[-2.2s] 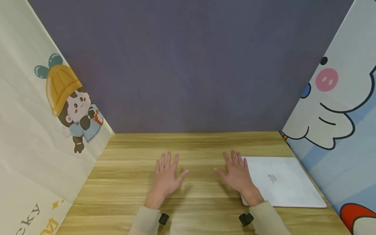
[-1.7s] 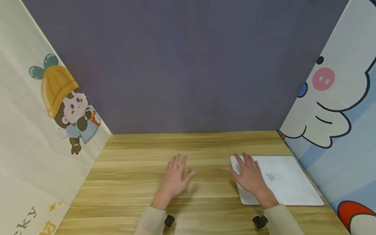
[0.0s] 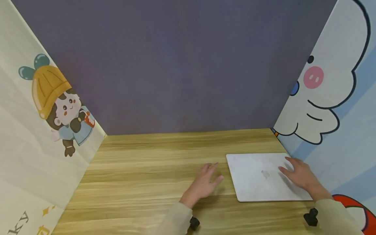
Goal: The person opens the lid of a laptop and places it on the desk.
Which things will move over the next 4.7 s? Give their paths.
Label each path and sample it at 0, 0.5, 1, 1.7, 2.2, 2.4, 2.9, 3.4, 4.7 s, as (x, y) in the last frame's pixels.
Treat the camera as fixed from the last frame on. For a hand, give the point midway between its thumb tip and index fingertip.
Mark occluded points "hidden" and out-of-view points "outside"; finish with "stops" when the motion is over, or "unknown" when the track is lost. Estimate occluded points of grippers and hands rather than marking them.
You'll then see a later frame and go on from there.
silver MacBook laptop: (266, 176) (266, 176) (266, 176) (266, 176) (266, 175) (267, 175) (265, 174) (264, 176) (253, 175)
left hand: (223, 170) (230, 172) (236, 174) (243, 176) (242, 175) (242, 175) (238, 173) (231, 173) (221, 170)
right hand: (287, 164) (293, 167) (292, 169) (292, 168) (293, 167) (294, 167) (298, 169) (298, 175) (286, 172)

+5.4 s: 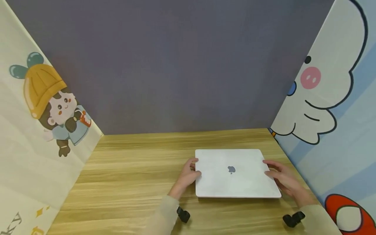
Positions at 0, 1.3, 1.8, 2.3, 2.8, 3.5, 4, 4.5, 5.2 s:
silver MacBook laptop: (233, 172) (198, 171) stops
left hand: (201, 168) (167, 168) (166, 169) (166, 168) (166, 169) (167, 172) (166, 173) (167, 178) unknown
right hand: (266, 168) (230, 165) (227, 167) (226, 167) (226, 167) (225, 170) (226, 171) (225, 176) (223, 186)

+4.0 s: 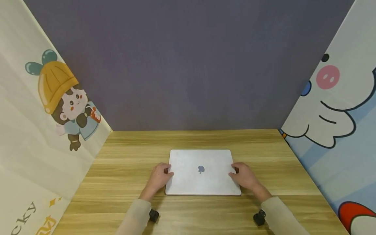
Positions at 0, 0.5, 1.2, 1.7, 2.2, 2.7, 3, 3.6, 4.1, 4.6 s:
right hand: (233, 171) (233, 177) (230, 187) (230, 187) (230, 187) (231, 187) (231, 187) (232, 187) (234, 185) (234, 183)

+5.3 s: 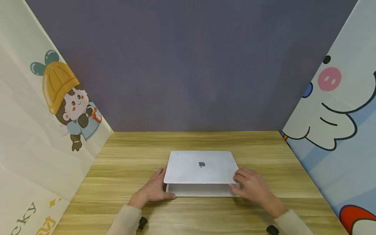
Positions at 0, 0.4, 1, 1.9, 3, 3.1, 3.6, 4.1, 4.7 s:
silver MacBook laptop: (202, 172) (202, 172) (202, 172) (202, 171) (202, 167) (202, 167) (203, 165) (202, 163) (202, 161)
right hand: (235, 185) (233, 183) (232, 178) (232, 163) (231, 145) (230, 142) (228, 137) (226, 133) (225, 127)

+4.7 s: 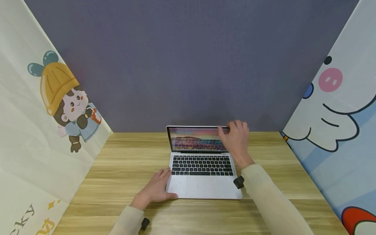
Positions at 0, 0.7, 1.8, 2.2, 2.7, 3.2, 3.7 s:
right hand: (225, 128) (223, 122) (222, 118) (221, 119) (221, 120) (222, 121) (224, 123)

